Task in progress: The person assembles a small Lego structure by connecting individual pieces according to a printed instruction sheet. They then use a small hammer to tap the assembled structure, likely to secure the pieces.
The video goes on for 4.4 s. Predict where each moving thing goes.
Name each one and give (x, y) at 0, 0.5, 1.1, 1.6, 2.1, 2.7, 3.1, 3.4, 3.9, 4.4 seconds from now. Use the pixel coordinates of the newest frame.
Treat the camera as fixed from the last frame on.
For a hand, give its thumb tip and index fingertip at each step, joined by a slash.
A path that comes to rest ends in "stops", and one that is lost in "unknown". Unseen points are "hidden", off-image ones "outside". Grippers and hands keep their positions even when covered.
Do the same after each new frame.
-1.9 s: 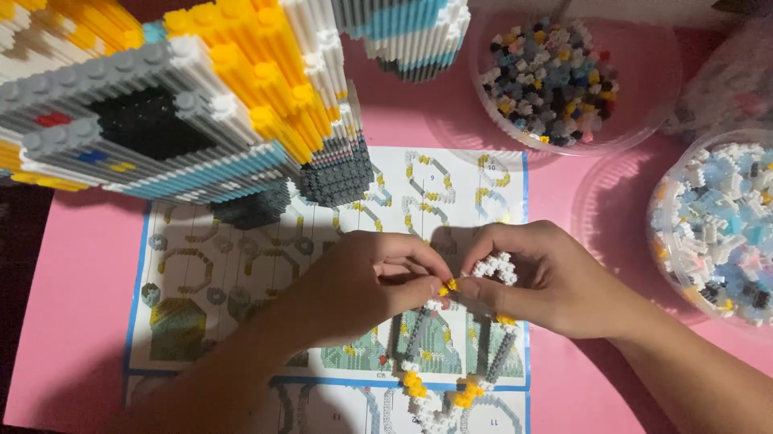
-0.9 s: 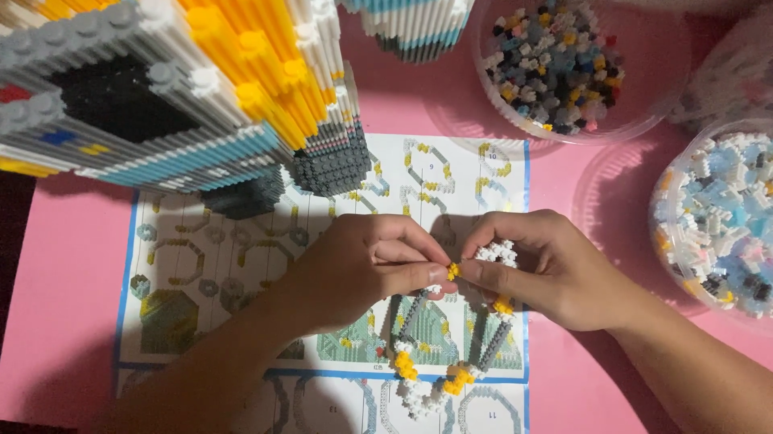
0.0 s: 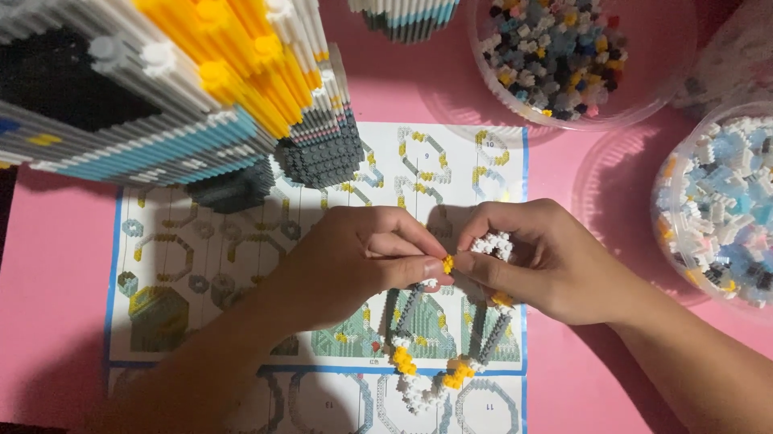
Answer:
white, yellow and gray brick ring: (452, 322) (452, 322) (477, 339) (504, 363) (509, 360) (479, 355) (479, 334) (455, 314) (450, 323) (450, 324)
tiny white brick: hidden hidden hidden hidden hidden hidden hidden hidden (439, 248) (448, 269)
left hand: (434, 267)/(442, 266) (436, 269)/(443, 258) (441, 217)/(449, 218) (712, 137)/(719, 159) (484, 53)/(474, 63) (581, 62)/(594, 39) (458, 254)/(448, 239) (434, 235)/(442, 237) (437, 259)/(449, 248) (437, 278)/(453, 264)
right hand: (463, 260)/(461, 267) (460, 261)/(461, 267) (474, 277)/(474, 277) (500, 288)/(472, 277) (499, 288)/(502, 297) (481, 282)/(481, 282) (483, 267)/(492, 275) (478, 251)/(484, 261) (471, 280)/(478, 276) (466, 288)/(477, 273)

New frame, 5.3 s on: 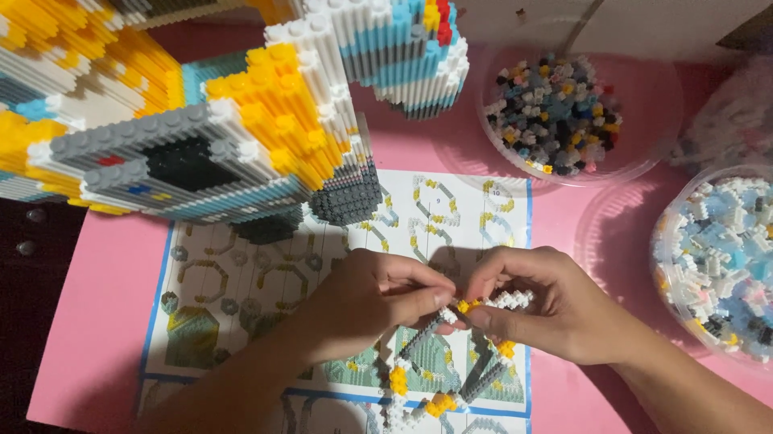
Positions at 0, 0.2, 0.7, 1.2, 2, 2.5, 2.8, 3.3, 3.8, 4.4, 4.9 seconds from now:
white, yellow and gray brick ring: (454, 357) (454, 356) (453, 359) (452, 356) (490, 374) (485, 372) stops
tiny white brick: (454, 299) (451, 294) (407, 230) hidden hidden hidden hidden hidden hidden hidden hidden
left hand: (446, 298)/(456, 297) (444, 284)/(455, 284) (392, 235)/(406, 226) (385, 224)/(404, 221) (373, 218)/(391, 209) (380, 221)/(396, 213) (380, 220)/(396, 213) (385, 227)/(401, 223) (376, 229)/(388, 221) (425, 277)/(434, 271) (451, 323)/(464, 324)
right hand: (469, 319)/(471, 312) (470, 316)/(473, 310) (471, 320)/(472, 314) (494, 280)/(470, 292) (469, 337)/(461, 309) (480, 307)/(469, 313) (491, 290)/(473, 315) (494, 283)/(468, 314) (483, 297)/(474, 316) (479, 314)/(469, 313) (477, 328)/(474, 314)

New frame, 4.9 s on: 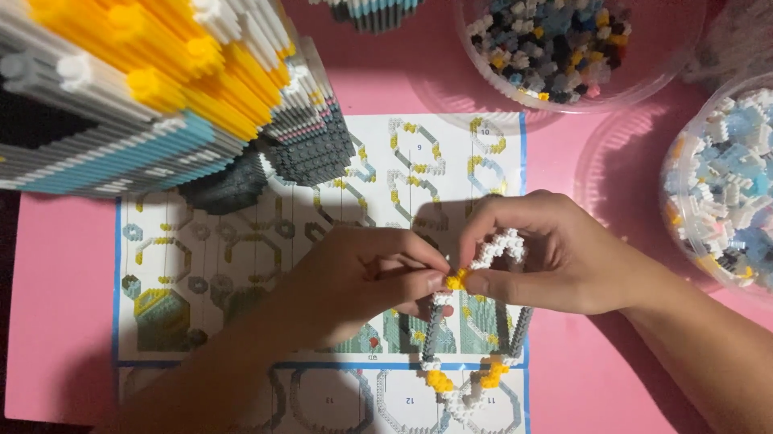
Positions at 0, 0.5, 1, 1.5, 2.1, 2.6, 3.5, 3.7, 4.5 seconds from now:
white, yellow and gray brick ring: (476, 325) (474, 326) (470, 321) (464, 319) (463, 316) (464, 315) (473, 316) (471, 318) (453, 309)
left hand: (436, 280)/(452, 278) (436, 284)/(452, 280) (437, 284)/(452, 275) (437, 274)/(448, 273) (437, 270)/(451, 267) (437, 269)/(450, 268) (436, 274)/(448, 278) (437, 274)/(450, 278) (429, 255)/(435, 244)
right hand: (465, 282)/(461, 268) (461, 280)/(462, 267) (463, 273)/(469, 261) (466, 270)/(468, 264) (466, 266)/(469, 260) (462, 265)/(469, 261) (461, 268)/(463, 263) (461, 264)/(464, 262) (470, 274)/(440, 257)

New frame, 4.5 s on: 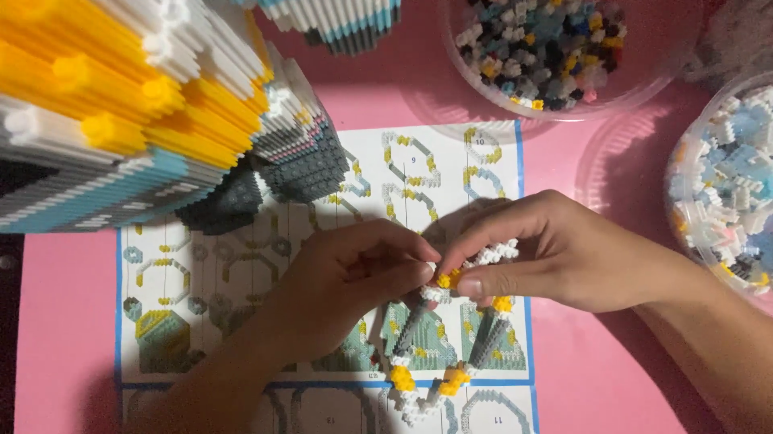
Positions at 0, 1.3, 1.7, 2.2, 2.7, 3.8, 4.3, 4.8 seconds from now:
tiny white brick: (431, 266) (436, 265) (438, 267) (437, 272) hidden hidden hidden (438, 295)
left hand: (424, 274)/(431, 261) (420, 267)/(436, 257) (419, 270)/(435, 259) (419, 272)/(435, 262) (421, 275)/(435, 259) (426, 284)/(436, 248) (422, 283)/(418, 294) (441, 311)/(424, 323)
right hand: (465, 294)/(436, 276) (458, 265)/(455, 269) (455, 265)/(454, 272) (455, 271)/(454, 275) (452, 273)/(452, 274) (450, 272)/(449, 275) (453, 301)/(437, 295) (453, 293)/(444, 290)

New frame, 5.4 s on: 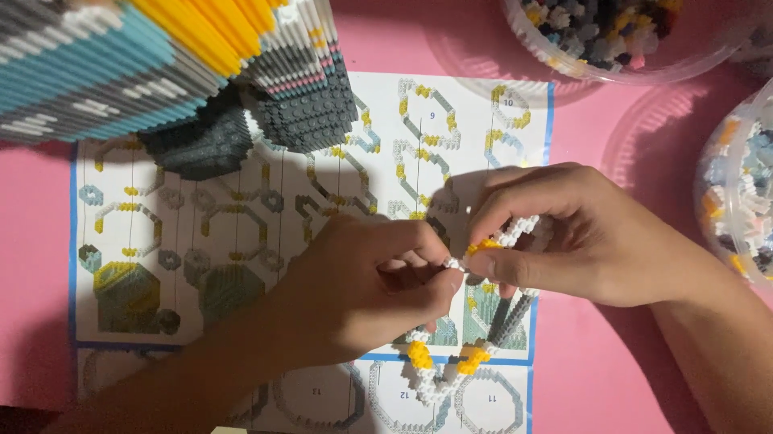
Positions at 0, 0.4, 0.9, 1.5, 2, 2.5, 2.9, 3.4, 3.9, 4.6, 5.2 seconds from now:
white, yellow and gray brick ring: (471, 307) (470, 308) (471, 309) (471, 305) (475, 297) (475, 243) (451, 236) (488, 247) (432, 312) stops
left hand: (452, 280)/(422, 298) (451, 280)/(414, 297) (455, 281)/(425, 299) (457, 281)/(432, 292) (464, 267)/(439, 279) (437, 226)/(428, 229) (422, 204)/(426, 232) (425, 235)/(410, 254) (193, 417)/(216, 401) (397, 369)/(400, 297) (353, 368)/(326, 288)
right hand: (469, 268)/(465, 269) (468, 269)/(465, 270) (470, 268)/(463, 268) (479, 258)/(465, 263) (495, 224)/(477, 240) (554, 139)/(525, 208) (525, 156)/(464, 192) (574, 289)/(559, 264) (510, 349)/(523, 286) (470, 404)/(530, 318) outside/(612, 376)

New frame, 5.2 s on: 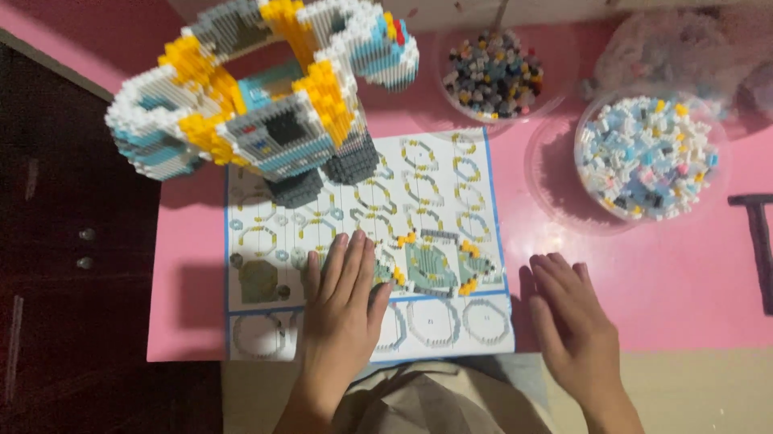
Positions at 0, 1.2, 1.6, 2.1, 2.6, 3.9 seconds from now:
left hand: (393, 288)/(373, 242) (374, 289)/(372, 254) stops
right hand: (537, 301)/(533, 269) (513, 298)/(502, 270) (514, 296)/(503, 270) (514, 286)/(508, 272) (515, 292)/(508, 277) unknown

